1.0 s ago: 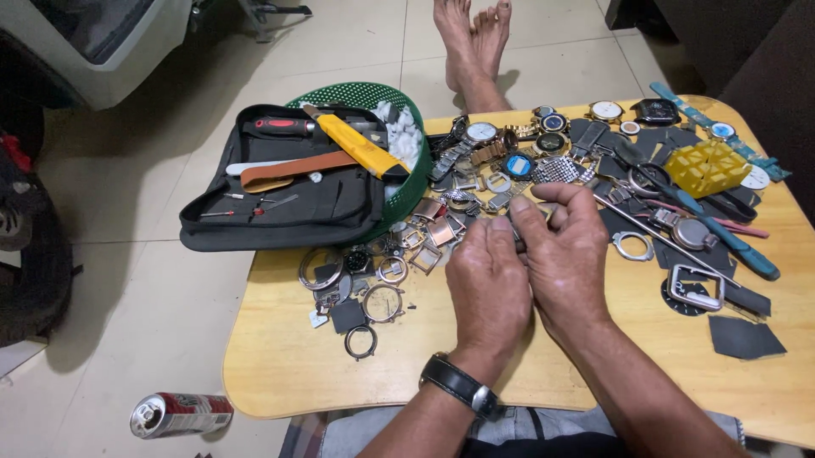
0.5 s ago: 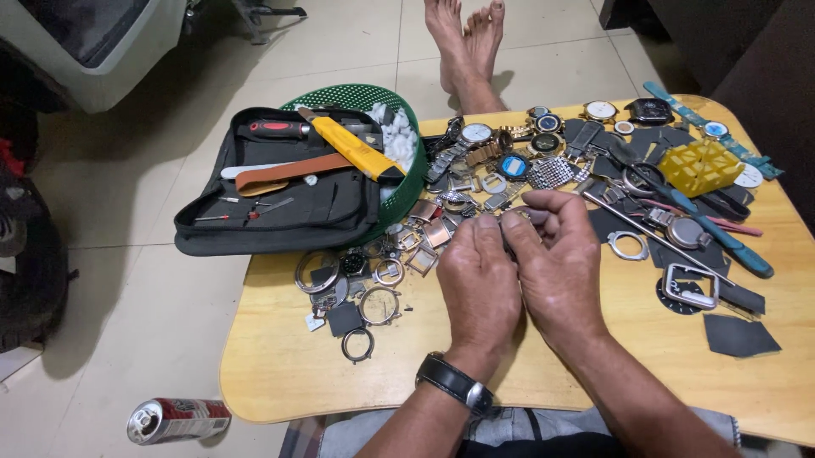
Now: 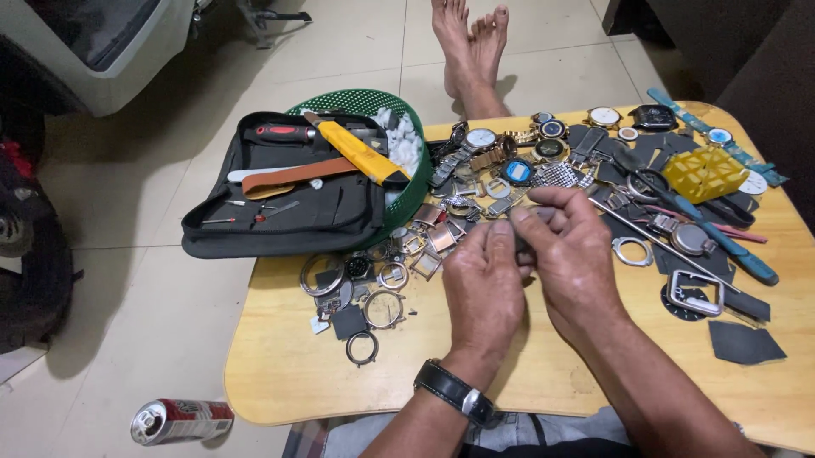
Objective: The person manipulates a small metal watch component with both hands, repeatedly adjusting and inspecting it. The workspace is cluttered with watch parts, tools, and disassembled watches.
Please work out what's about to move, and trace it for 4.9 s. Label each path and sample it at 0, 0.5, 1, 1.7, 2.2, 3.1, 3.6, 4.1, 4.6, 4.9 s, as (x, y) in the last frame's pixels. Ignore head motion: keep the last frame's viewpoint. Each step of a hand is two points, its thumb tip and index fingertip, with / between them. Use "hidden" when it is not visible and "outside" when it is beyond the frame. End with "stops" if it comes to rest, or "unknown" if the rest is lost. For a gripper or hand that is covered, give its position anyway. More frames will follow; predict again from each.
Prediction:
small silver metal watch band piece: (518, 239) (515, 240) (521, 237) (524, 237) (524, 236) (527, 242) (537, 242) (523, 235) (523, 231) (517, 231)
small dark gray sandpaper piece: (540, 218) (539, 215) (547, 216) (529, 230) (531, 229) (531, 228) (537, 227) (545, 216) (543, 224) (554, 226)
left hand: (501, 225)/(524, 230) (494, 225)/(519, 232) (502, 229)/(524, 245) (501, 229)/(525, 244) (507, 230)/(525, 244) (512, 230)/(535, 248) (521, 232)/(540, 254) (502, 228)/(527, 246) (501, 221)/(528, 242) (501, 226)/(517, 256)
right hand: (515, 210)/(532, 192) (521, 209)/(539, 191) (540, 205)/(552, 191) (535, 200)/(551, 192) (537, 209)/(551, 195) (538, 210)/(559, 191) (545, 206)/(560, 207) (536, 214)/(553, 195) (549, 208)/(575, 193) (536, 226)/(553, 209)

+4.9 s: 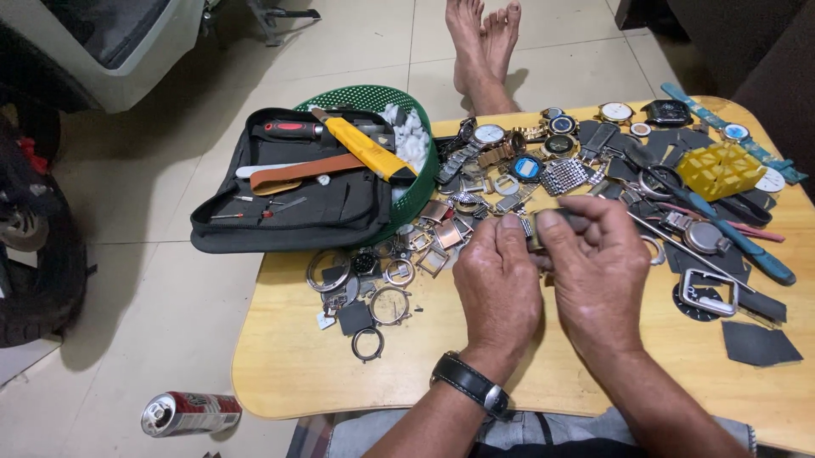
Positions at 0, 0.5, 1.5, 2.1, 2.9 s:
small silver metal watch band piece: (526, 226) (528, 230) (534, 243) (540, 238) (526, 232)
left hand: (509, 221)/(525, 252) (509, 217)/(519, 216) (526, 238)/(516, 205) (528, 232)/(523, 206) (515, 229)/(515, 209)
right hand: (545, 222)/(562, 204) (569, 209)/(581, 203) (537, 214)/(562, 196) (550, 208)/(570, 194) (537, 220)/(551, 196)

